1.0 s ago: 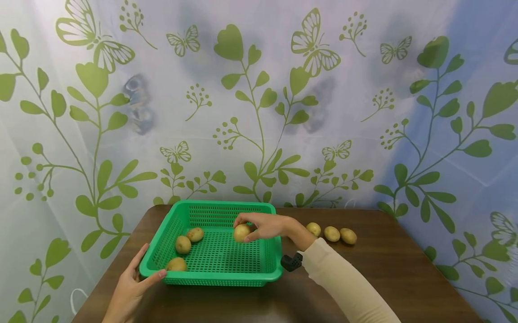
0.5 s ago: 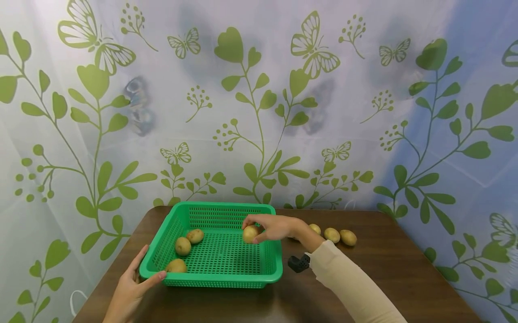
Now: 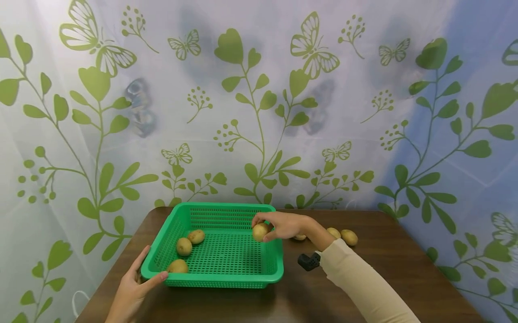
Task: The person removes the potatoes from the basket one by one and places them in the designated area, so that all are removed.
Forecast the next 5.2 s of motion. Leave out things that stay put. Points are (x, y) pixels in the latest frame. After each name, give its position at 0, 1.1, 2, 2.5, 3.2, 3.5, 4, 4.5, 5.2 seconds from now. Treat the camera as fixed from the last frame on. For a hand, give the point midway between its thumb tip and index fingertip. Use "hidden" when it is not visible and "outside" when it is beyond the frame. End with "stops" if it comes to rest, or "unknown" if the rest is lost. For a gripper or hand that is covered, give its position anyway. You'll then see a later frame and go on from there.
round yellow potato: (261, 232) (290, 236) (302, 246) stops
right hand: (260, 236) (291, 238) (304, 249) (303, 252) (304, 248) (302, 244) (296, 239) (288, 230) (269, 226)

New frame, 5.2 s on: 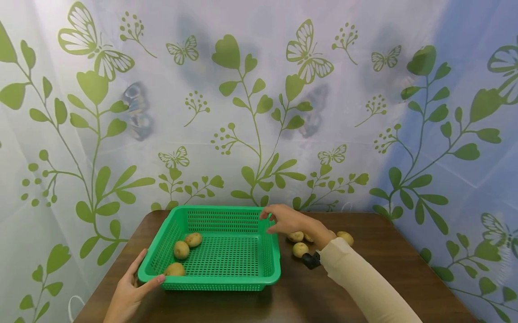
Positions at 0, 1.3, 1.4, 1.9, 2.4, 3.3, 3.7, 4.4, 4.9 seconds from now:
oval yellow potato: (193, 240) (193, 240) (193, 240) (193, 240) (193, 240) (199, 243) (206, 243) (214, 240) (221, 235)
right hand: (266, 227) (223, 235) (221, 235) (209, 236) (201, 239) (200, 251) (206, 250) (213, 245) (220, 241)

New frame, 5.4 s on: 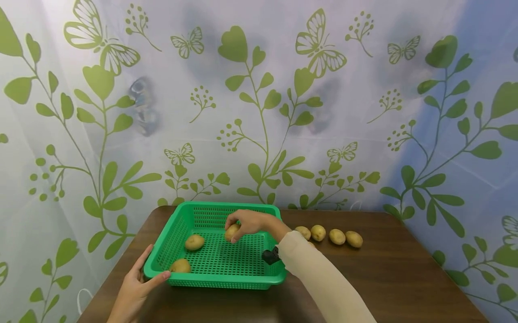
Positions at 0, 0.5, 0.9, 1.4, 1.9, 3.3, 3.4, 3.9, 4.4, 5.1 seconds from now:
oval yellow potato: (232, 232) (238, 231) (244, 232) (250, 231) (257, 230) (283, 227) (285, 228) (298, 231) (311, 238) (325, 248)
right hand: (231, 238) (237, 238) (242, 238) (248, 236) (255, 236) (281, 233) (283, 233) (296, 235) (309, 241) (326, 250)

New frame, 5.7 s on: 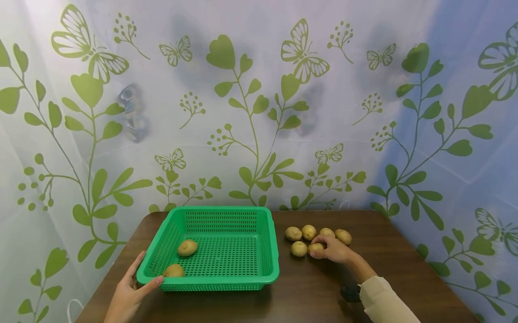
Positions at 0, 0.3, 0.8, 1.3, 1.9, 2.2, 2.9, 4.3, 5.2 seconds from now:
right hand: (315, 251) (316, 248) (315, 249) (318, 243) (309, 235) (299, 230) (270, 221) (223, 227) (194, 238)

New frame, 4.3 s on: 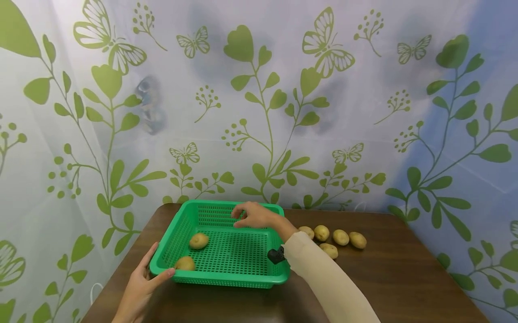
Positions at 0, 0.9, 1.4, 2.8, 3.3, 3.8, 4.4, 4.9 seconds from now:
large oval yellow potato: (199, 241) (199, 241) (199, 240) (206, 231) (219, 224) (237, 223) (254, 225) (264, 225)
right hand: (234, 224) (206, 233) (200, 243) (202, 236) (214, 230) (233, 227) (249, 229) (260, 229)

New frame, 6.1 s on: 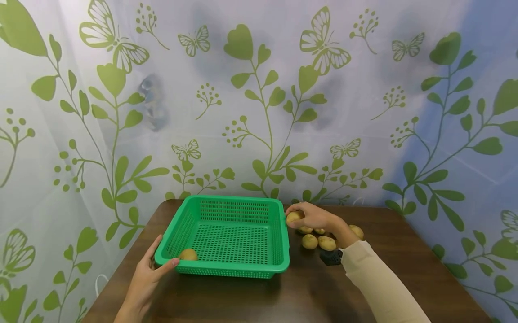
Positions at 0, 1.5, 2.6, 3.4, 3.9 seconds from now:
large oval yellow potato: (294, 219) (340, 236) (346, 248) stops
right hand: (291, 221) (338, 234) (344, 247) (342, 234) (322, 226)

